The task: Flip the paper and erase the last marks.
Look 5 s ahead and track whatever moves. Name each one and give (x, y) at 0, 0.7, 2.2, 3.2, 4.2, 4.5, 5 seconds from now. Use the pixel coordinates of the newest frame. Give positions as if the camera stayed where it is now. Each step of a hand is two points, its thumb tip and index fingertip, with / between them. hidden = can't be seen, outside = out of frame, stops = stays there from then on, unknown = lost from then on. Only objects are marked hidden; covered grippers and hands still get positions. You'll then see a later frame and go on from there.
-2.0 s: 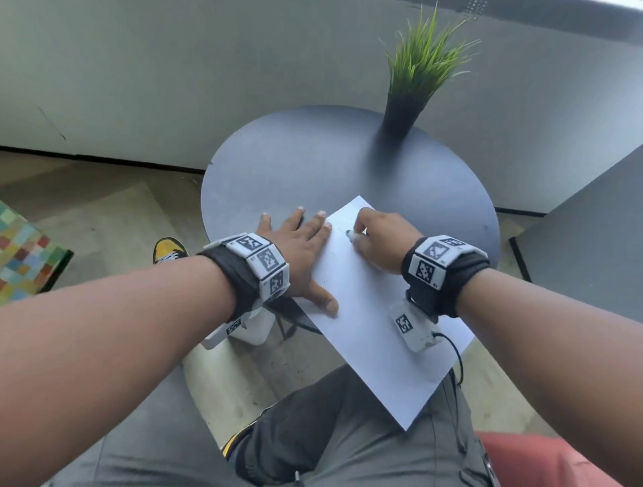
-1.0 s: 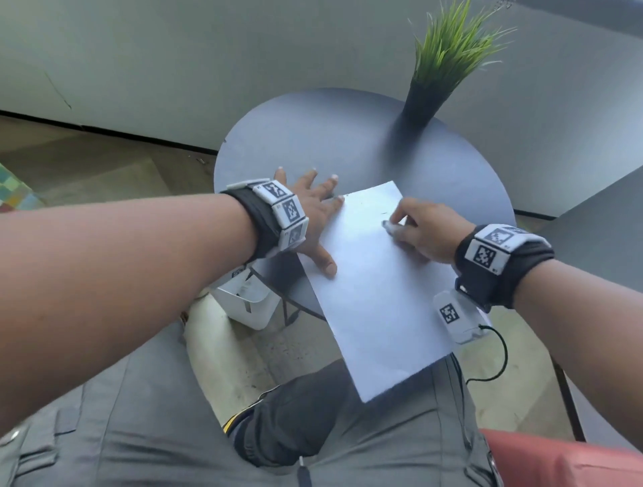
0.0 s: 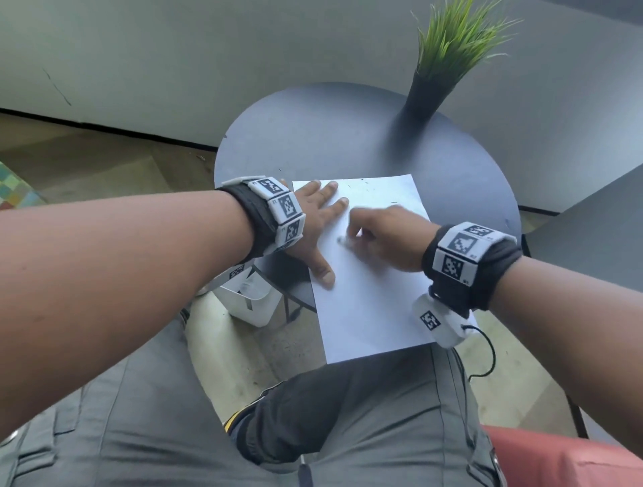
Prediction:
white sheet of paper: (377, 265) (347, 271) (348, 262) (354, 238) (353, 230) (351, 229) (351, 238)
small white eraser: (344, 241) (377, 245) (384, 230) (360, 266) (372, 261) (374, 266) (447, 234)
left hand: (334, 281)/(343, 194) (355, 272)/(353, 210) (349, 279)/(365, 195) (341, 289)/(349, 204) (344, 301)/(358, 211) (344, 303)/(356, 212) (339, 280)/(343, 229)
right hand: (347, 235)/(355, 237) (373, 243)/(387, 244) (383, 228)/(392, 228) (357, 263)/(372, 264) (368, 257)/(381, 258) (368, 263)/(380, 264) (456, 244)/(451, 234)

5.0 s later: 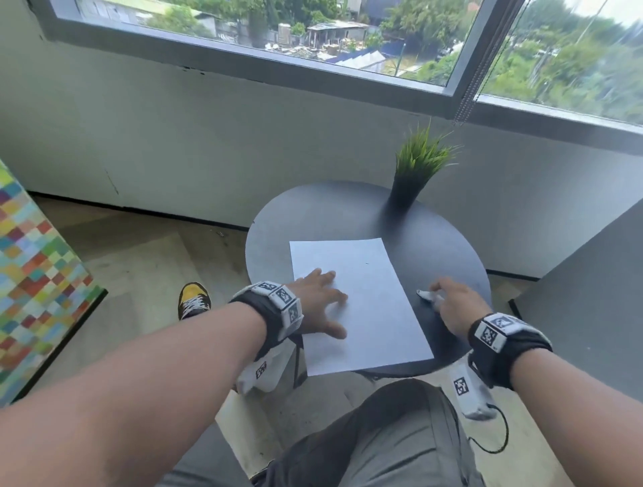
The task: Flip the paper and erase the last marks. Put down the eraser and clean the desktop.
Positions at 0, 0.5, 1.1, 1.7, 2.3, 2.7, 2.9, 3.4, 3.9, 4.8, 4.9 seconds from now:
white sheet of paper: (352, 299) (334, 304) (339, 292) (381, 198) (390, 215) (377, 226) (358, 211) (360, 203) (367, 197) (365, 216) (365, 216)
small white eraser: (427, 295) hidden hidden (431, 310) (431, 310) (429, 309) (423, 283) (411, 228) (399, 224) stops
left hand: (343, 333)/(346, 292) (280, 302)/(260, 317) (297, 275)/(299, 274) (319, 218)/(321, 218) (308, 241)/(309, 248) (309, 232)/(314, 233) (305, 235)/(313, 242) (345, 232)/(338, 245) (345, 230)/(345, 221) (370, 303)/(369, 296) (352, 279)/(346, 258)
right hand: (436, 304)/(432, 296) (388, 327)/(387, 311) (390, 315)/(392, 281) (431, 217)/(422, 216) (426, 244)/(424, 252) (421, 316)/(416, 308) (440, 297)/(436, 293) (414, 231)/(419, 224) (433, 214)/(430, 213) (397, 298)/(396, 276) (405, 289)/(417, 277)

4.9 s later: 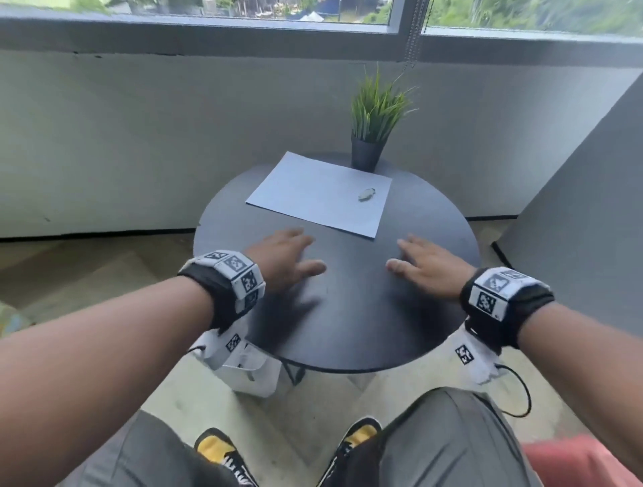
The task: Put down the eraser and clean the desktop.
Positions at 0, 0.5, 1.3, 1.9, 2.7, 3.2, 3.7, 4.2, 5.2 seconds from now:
white waste bin: (248, 370) (248, 370) (248, 370) (248, 370) (248, 370) (248, 370) (248, 370) (248, 370) (244, 355)
left hand: (323, 267)/(313, 244) (289, 225)/(286, 218) (323, 274)/(318, 276) (280, 297)/(264, 267) (323, 314)/(327, 287) (331, 265)/(319, 272) (343, 262)/(340, 264) (341, 272)/(333, 254) (224, 329)/(202, 324)
right hand: (385, 265)/(396, 247) (348, 256)/(352, 232) (392, 262)/(384, 251) (390, 286)/(409, 263) (343, 276)/(351, 248) (322, 301)/(326, 269) (333, 325)/(327, 285) (350, 294)/(343, 276) (322, 319)/(343, 277)

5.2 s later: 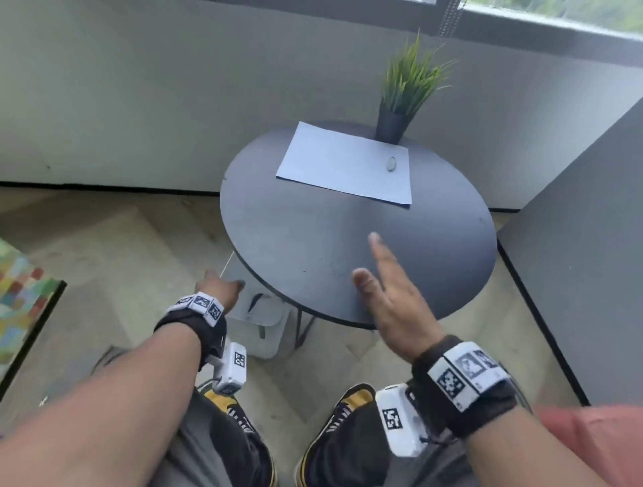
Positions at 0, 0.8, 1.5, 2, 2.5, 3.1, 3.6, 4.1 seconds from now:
white waste bin: (256, 313) (233, 333) (197, 332) (197, 330) (204, 327) (200, 317) (220, 322) (220, 340)
left hand: (240, 286)/(217, 279) (204, 316)/(202, 316) (194, 298)/(195, 313) (192, 297)/(196, 311) (193, 298)/(198, 312) (197, 293)/(204, 305) (199, 295)/(207, 304) (203, 304)/(212, 303)
right hand: (360, 271)/(375, 237) (333, 275)/(367, 256) (211, 310)/(238, 262) (233, 264)/(254, 229) (251, 325)/(280, 283) (215, 323)/(216, 269) (347, 268)/(372, 239) (216, 322)/(216, 287)

